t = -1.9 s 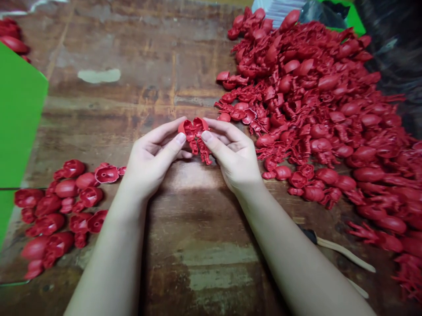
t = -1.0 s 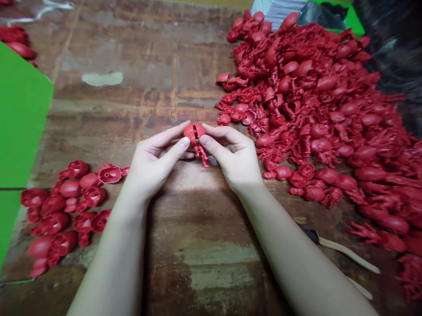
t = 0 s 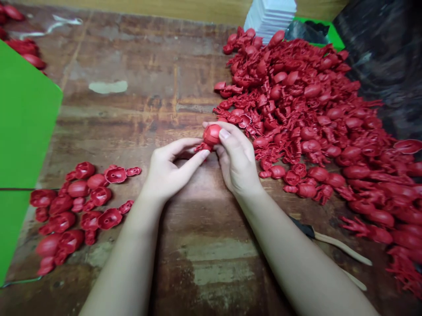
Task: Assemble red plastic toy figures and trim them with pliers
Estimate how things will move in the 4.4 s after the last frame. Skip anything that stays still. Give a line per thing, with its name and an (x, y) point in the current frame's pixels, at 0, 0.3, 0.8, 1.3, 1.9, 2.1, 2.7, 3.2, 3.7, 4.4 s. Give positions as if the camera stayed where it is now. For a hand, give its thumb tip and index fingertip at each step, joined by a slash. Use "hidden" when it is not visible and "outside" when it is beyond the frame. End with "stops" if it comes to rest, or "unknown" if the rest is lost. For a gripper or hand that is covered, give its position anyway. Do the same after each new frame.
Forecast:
red plastic toy figure: (209, 138) (221, 158) (229, 164) (206, 146) (200, 149) (197, 151) (173, 126) hidden hidden hidden
pliers with tan handles: (314, 236) (314, 236) (314, 236) (314, 236) (314, 236) (314, 236) (314, 236) (277, 215) outside hidden
left hand: (210, 153)/(205, 143) (217, 167)/(219, 163) (228, 175)/(227, 171) (216, 157)/(196, 133) (199, 147)/(193, 132) (197, 142)/(197, 133) (165, 118)/(179, 115) unknown
right hand: (221, 131)/(212, 128) (258, 126)/(222, 144) (262, 123)/(221, 151) (221, 127)/(217, 157) (180, 157)/(202, 164) (180, 157)/(199, 159) (313, 185)/(294, 183) (306, 229)/(315, 235) unknown

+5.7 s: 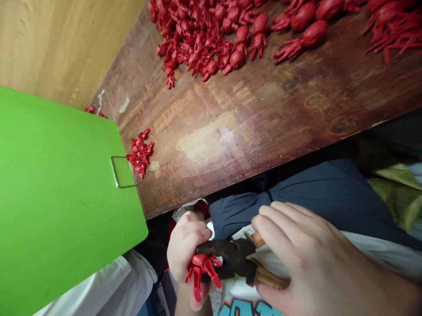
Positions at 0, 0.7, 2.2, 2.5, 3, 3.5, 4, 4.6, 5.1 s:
red plastic toy figure: (202, 267) (200, 272) (185, 225) (196, 226) (196, 234) (190, 248) (182, 250) (192, 234) (193, 231)
pliers with tan handles: (247, 258) (247, 263) (254, 233) (255, 237) (250, 239) (250, 246) (252, 249) (247, 239) (244, 239)
left hand: (186, 297)/(202, 234) outside/(207, 242) (169, 227)/(186, 211) (184, 228)/(184, 209) (189, 251)/(192, 217) (131, 284)/(194, 232) (148, 242)/(192, 234) (168, 268)/(205, 208) (178, 260)/(206, 213)
right hand: (246, 260)/(261, 251) (259, 277)/(248, 235) (252, 308)/(250, 244) (244, 301)/(256, 248) (240, 286)/(252, 244) (241, 284)/(255, 248) (256, 248)/(249, 248) (226, 265)/(244, 240) (245, 257)/(239, 242)

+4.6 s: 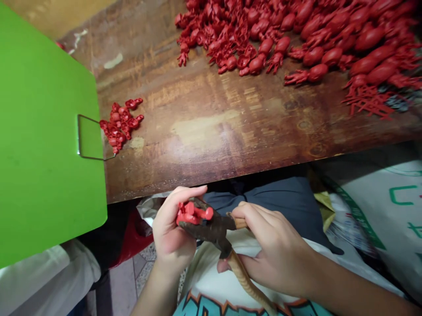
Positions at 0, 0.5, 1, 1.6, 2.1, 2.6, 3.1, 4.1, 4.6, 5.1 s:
red plastic toy figure: (192, 213) (190, 212) (197, 212) (204, 211) (202, 220) (235, 223) (268, 226) (204, 208) (162, 219) hidden
pliers with tan handles: (224, 233) (223, 234) (231, 238) (236, 231) (231, 245) (234, 237) (263, 238) (234, 226) (247, 170) (257, 127)
left hand: (166, 247)/(204, 192) (175, 240)/(200, 198) unknown
right hand: (214, 254)/(232, 231) (237, 245)/(230, 231) (249, 260)/(240, 240) (239, 250)/(240, 237) (236, 279)/(242, 248) (241, 259)/(233, 236) (234, 239)/(248, 230) (238, 235)/(236, 226) unknown

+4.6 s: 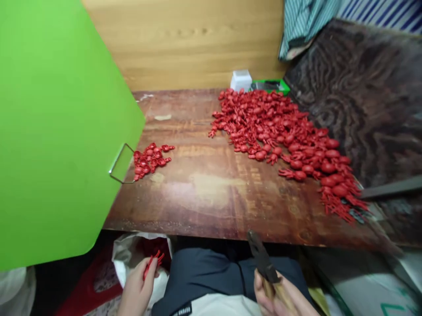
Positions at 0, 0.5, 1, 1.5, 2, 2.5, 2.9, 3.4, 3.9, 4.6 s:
pliers with tan handles: (254, 234) (264, 197) (267, 184) stops
red toy half shell: hidden hidden (152, 160) (185, 144) (189, 135) (192, 135) (192, 135) (190, 133) (193, 132) (197, 131)
red plastic toy figure with legs: (213, 131) (213, 131) (213, 131) (213, 131) (214, 133) (210, 138) (209, 142) (203, 139) stops
left hand: (159, 257)/(159, 268) (158, 255)/(160, 259) (163, 173)/(167, 164) (184, 140)/(187, 141) (188, 129)/(188, 134) (195, 133)/(192, 132) (194, 131)/(193, 132) (192, 130)/(191, 127) (195, 128)/(194, 125) (198, 131)/(194, 127)

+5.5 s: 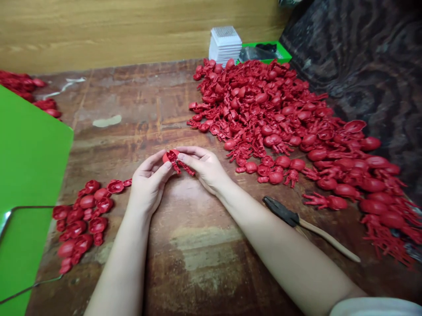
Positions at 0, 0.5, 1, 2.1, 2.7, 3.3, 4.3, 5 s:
red plastic toy figure with legs: (181, 162) (175, 164) (175, 166) (172, 165) (177, 166) (199, 177) (188, 173) (182, 163)
left hand: (174, 163)/(165, 151) (173, 162)/(165, 151) (174, 163)/(166, 152) (171, 164)/(163, 154) (171, 167)/(166, 155) (210, 188)/(204, 174) (184, 167)/(187, 169) (188, 167)/(185, 157)
right hand: (177, 157)/(177, 149) (176, 159)/(176, 151) (175, 162)/(175, 153) (171, 176)/(165, 156) (171, 174)/(167, 155) (225, 139)/(201, 168) (196, 149)/(190, 167) (181, 154)/(181, 160)

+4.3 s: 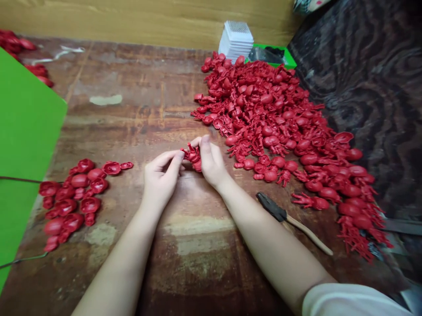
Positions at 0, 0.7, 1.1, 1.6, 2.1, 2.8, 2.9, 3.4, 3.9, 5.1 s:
pliers with tan handles: (285, 218) (285, 218) (285, 218) (281, 221) outside hidden hidden hidden hidden hidden
red plastic toy figure with legs: (194, 157) (185, 148) (165, 148) (149, 297) hidden hidden hidden hidden hidden hidden
left hand: (187, 153)/(189, 157) (191, 155)/(187, 146) (169, 145)/(175, 147) unknown
right hand: (202, 136)/(191, 156) (187, 139)/(183, 147) (367, 204)/(353, 180) (307, 231)/(295, 229) unknown

